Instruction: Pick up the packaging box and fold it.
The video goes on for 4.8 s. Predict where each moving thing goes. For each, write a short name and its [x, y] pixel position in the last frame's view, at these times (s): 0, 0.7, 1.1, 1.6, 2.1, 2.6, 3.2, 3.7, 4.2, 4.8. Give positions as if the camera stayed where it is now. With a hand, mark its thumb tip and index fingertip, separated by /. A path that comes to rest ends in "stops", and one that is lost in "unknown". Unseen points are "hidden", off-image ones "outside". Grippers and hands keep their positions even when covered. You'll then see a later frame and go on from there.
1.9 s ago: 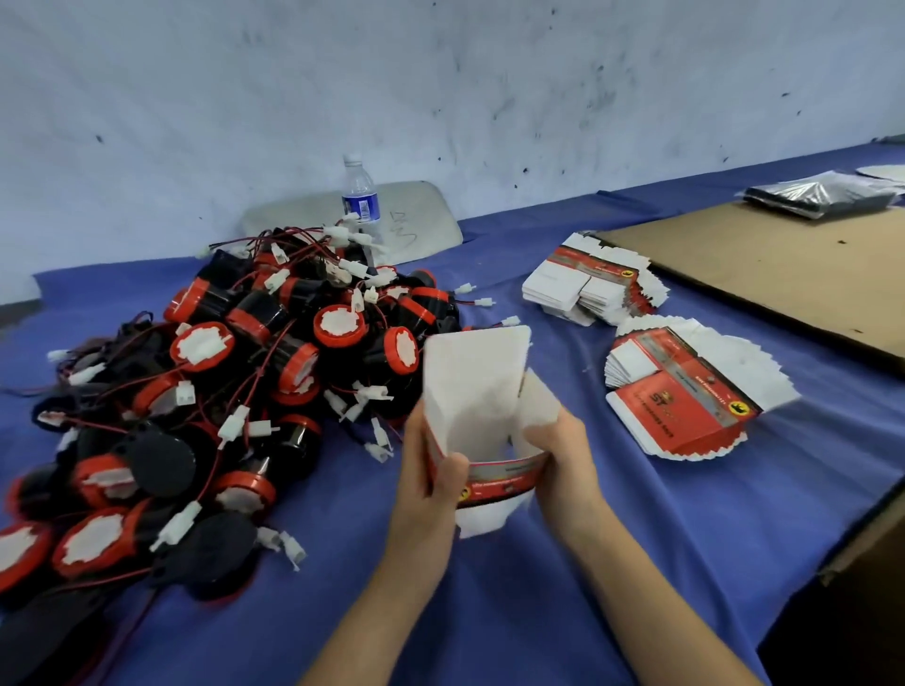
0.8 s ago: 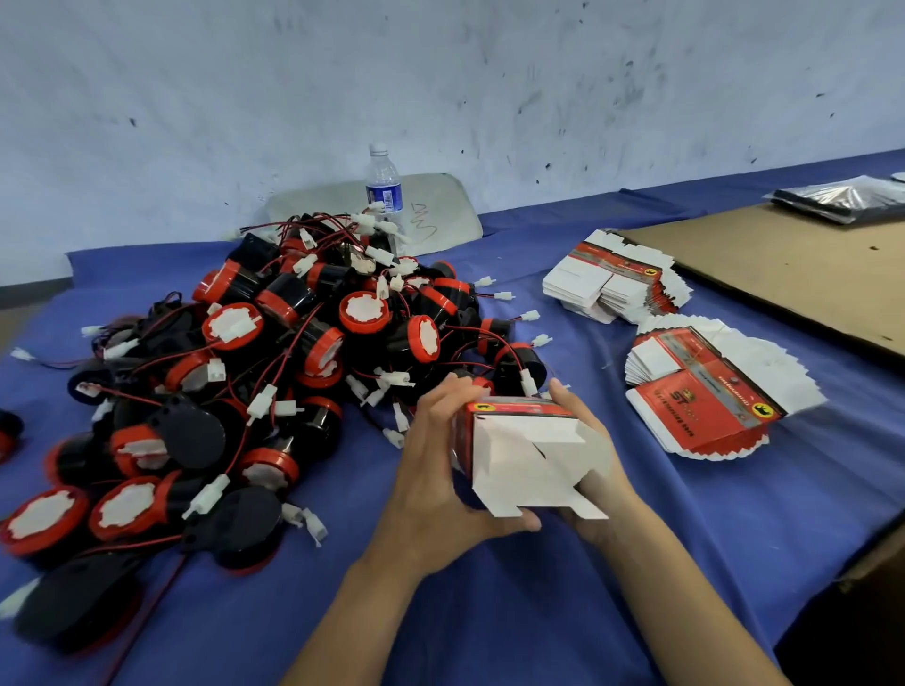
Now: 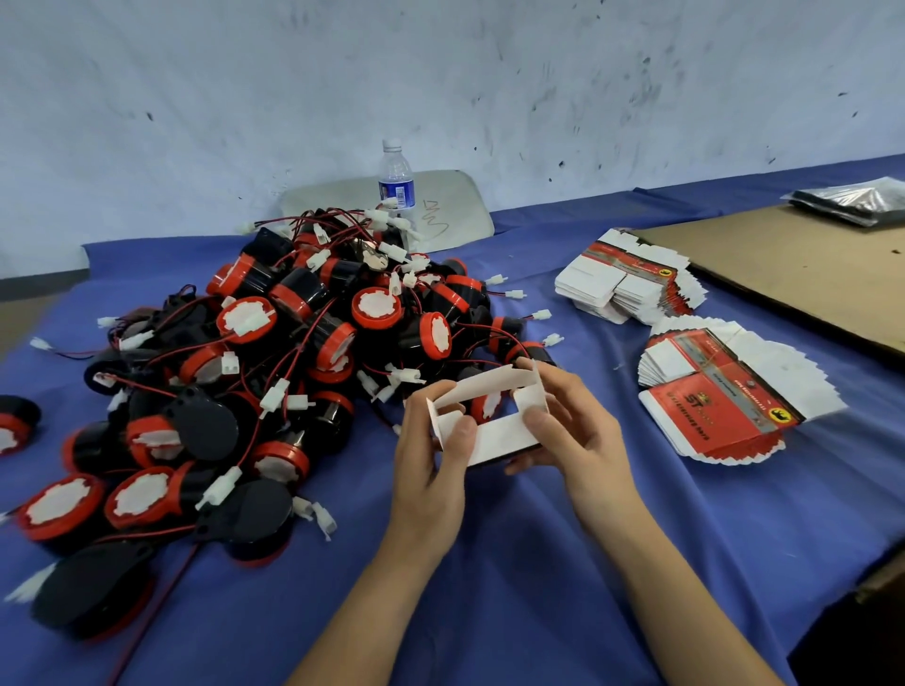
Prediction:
red and white packaging box: [488, 417] [505, 426] [517, 418] [518, 417] [515, 416] [503, 419] [491, 446] [496, 442] [510, 431] [512, 433]
left hand: [468, 414]/[472, 382] [510, 439]/[460, 351] [530, 449]/[512, 384] [534, 448]/[515, 386] [531, 446]/[512, 383] [489, 427]/[479, 378] [506, 444]/[450, 356] [554, 481]/[424, 350] [541, 456]/[474, 369] [536, 468]/[472, 363]
right hand: [528, 408]/[518, 363] [529, 403]/[516, 369] [546, 389]/[527, 391] [554, 388]/[560, 394] [561, 403]/[539, 381] [547, 406]/[535, 363] [515, 440]/[492, 370] [521, 414]/[494, 412] [515, 416]/[515, 357] [523, 418]/[511, 366]

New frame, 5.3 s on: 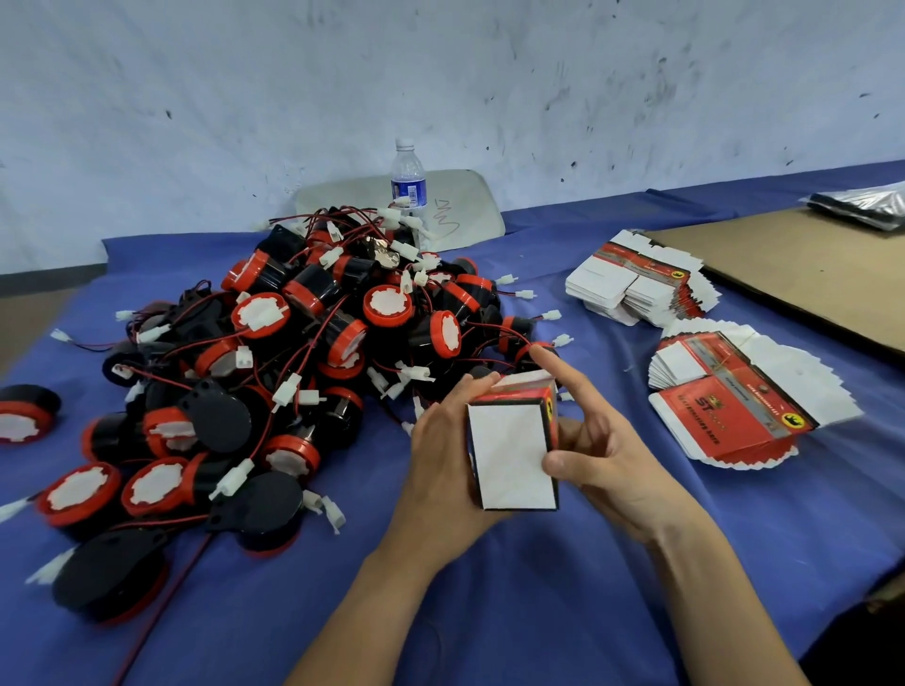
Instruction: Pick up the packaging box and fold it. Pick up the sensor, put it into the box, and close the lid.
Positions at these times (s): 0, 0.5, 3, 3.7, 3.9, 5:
red and white packaging box: [513, 444] [557, 405] [540, 425] [495, 416] [495, 419] [510, 412]
black and red wired sensor: [267, 512] [267, 512] [687, 367] [507, 392] [500, 402] [496, 414]
left hand: [546, 474]/[499, 373] [467, 449]/[474, 426] [532, 459]/[498, 362] [521, 448]/[479, 368] [517, 449]/[482, 373] [497, 452]/[527, 414]
right hand: [530, 462]/[528, 351] [528, 437]/[513, 386] [739, 365]/[659, 341] [493, 420]/[480, 376] [487, 420]/[480, 400] [589, 367]/[582, 351]

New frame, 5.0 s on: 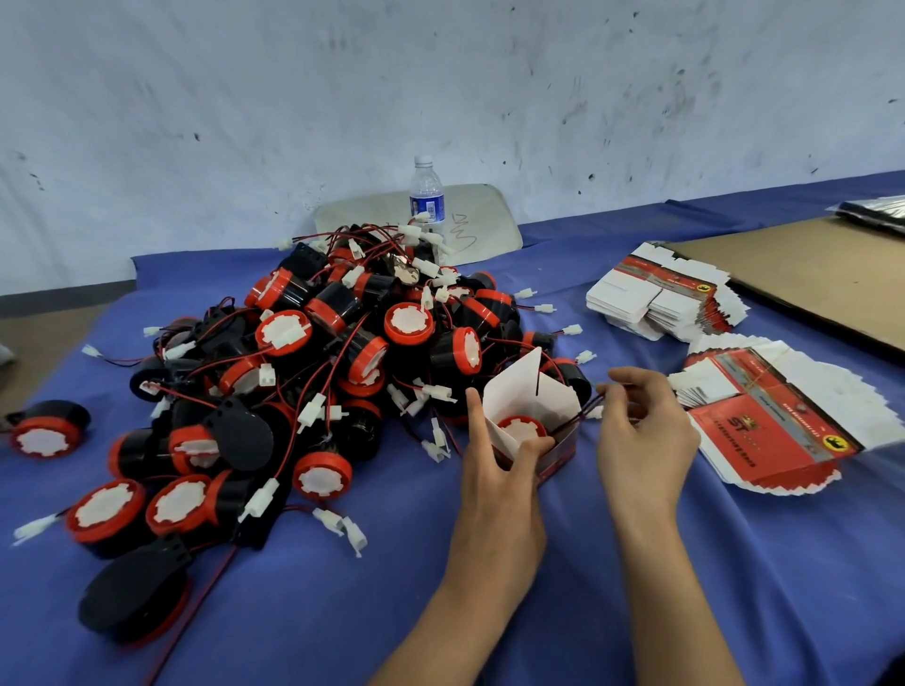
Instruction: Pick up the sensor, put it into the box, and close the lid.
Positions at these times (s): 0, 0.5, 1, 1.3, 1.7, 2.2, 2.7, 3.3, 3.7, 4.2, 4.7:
red and white packaging box: [534, 431] [535, 434] [525, 433] [527, 431] [529, 434] [534, 432] [530, 429] [527, 435] [526, 437] [530, 447] [547, 452]
left hand: [522, 474]/[552, 435] [533, 474]/[555, 440] [523, 476]/[545, 425] [523, 474]/[544, 428] [519, 472]/[537, 422] [531, 462]/[502, 390] [519, 472]/[512, 401] [516, 469]/[519, 431] [547, 483]/[546, 429] [540, 477]/[537, 445] [578, 483]/[556, 465]
right hand: [616, 387]/[609, 370] [589, 375]/[592, 368] [553, 414]/[549, 409] [552, 412]/[546, 409] [554, 396]/[568, 393] [541, 415]/[529, 412] [543, 416]/[524, 421] [547, 426]/[542, 454] [558, 421]/[555, 451] [599, 388]/[584, 398] [585, 377]/[575, 384]

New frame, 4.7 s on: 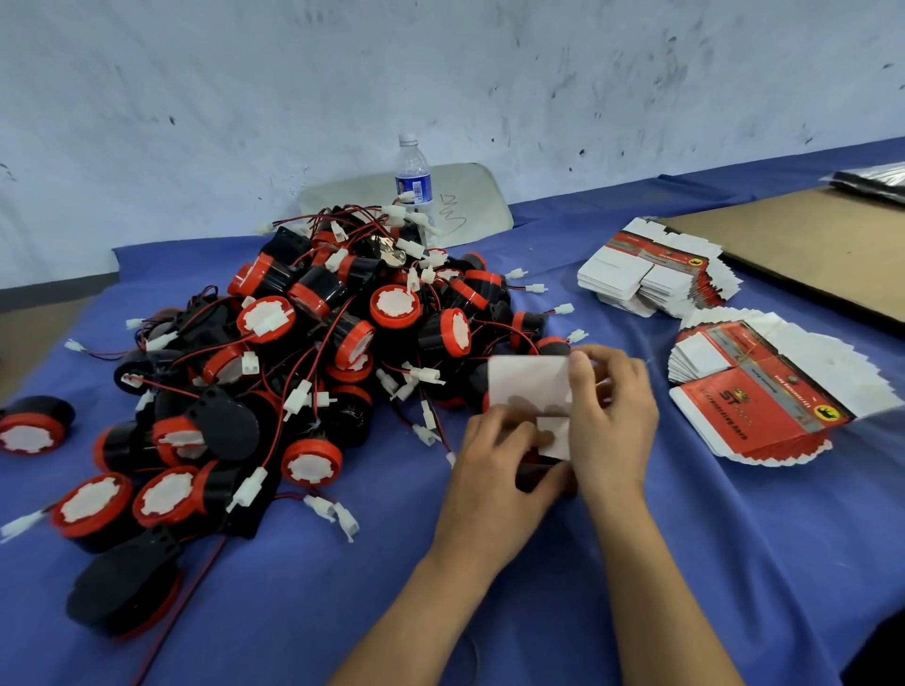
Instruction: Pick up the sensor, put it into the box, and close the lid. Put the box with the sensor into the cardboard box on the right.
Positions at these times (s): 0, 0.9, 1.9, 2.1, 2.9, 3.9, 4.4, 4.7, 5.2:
red and white packaging box: [537, 431] [543, 444] [542, 441] [543, 441] [552, 440] [625, 424] outside hidden hidden
left hand: [569, 461]/[548, 444] [537, 447]/[511, 425] [499, 426]/[509, 415] [499, 425]/[509, 414] [533, 466]/[541, 423] [590, 476]/[524, 383] [580, 478]/[557, 409] [579, 486]/[564, 410] [570, 456]/[552, 406]
right hand: [575, 354]/[565, 362] [554, 432]/[542, 411] [546, 454]/[532, 438] [547, 454]/[535, 443] [562, 486]/[539, 445] [631, 412]/[655, 412] unknown

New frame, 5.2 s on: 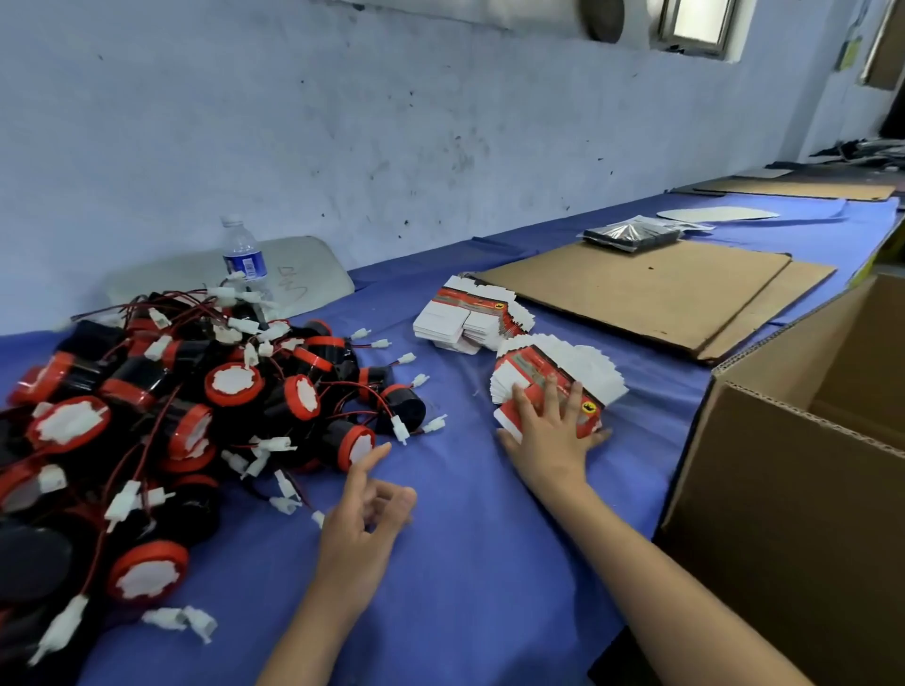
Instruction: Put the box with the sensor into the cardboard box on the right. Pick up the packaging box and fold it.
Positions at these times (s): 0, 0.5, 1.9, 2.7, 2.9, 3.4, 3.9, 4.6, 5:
left hand: [415, 483]/[394, 445] [418, 478]/[401, 448] [423, 496]/[408, 455] [509, 414]/[519, 403] [534, 353]/[528, 347] [557, 350]/[550, 358] [581, 329]/[577, 323] [606, 397]/[599, 354] [559, 439]/[569, 399]
right hand: [494, 429]/[514, 385] [578, 381]/[616, 406] [594, 363]/[633, 360] [583, 394]/[591, 386] [580, 394]/[586, 385] [601, 394]/[595, 373] [597, 395]/[595, 376] [633, 397]/[632, 383] [635, 397]/[630, 385]

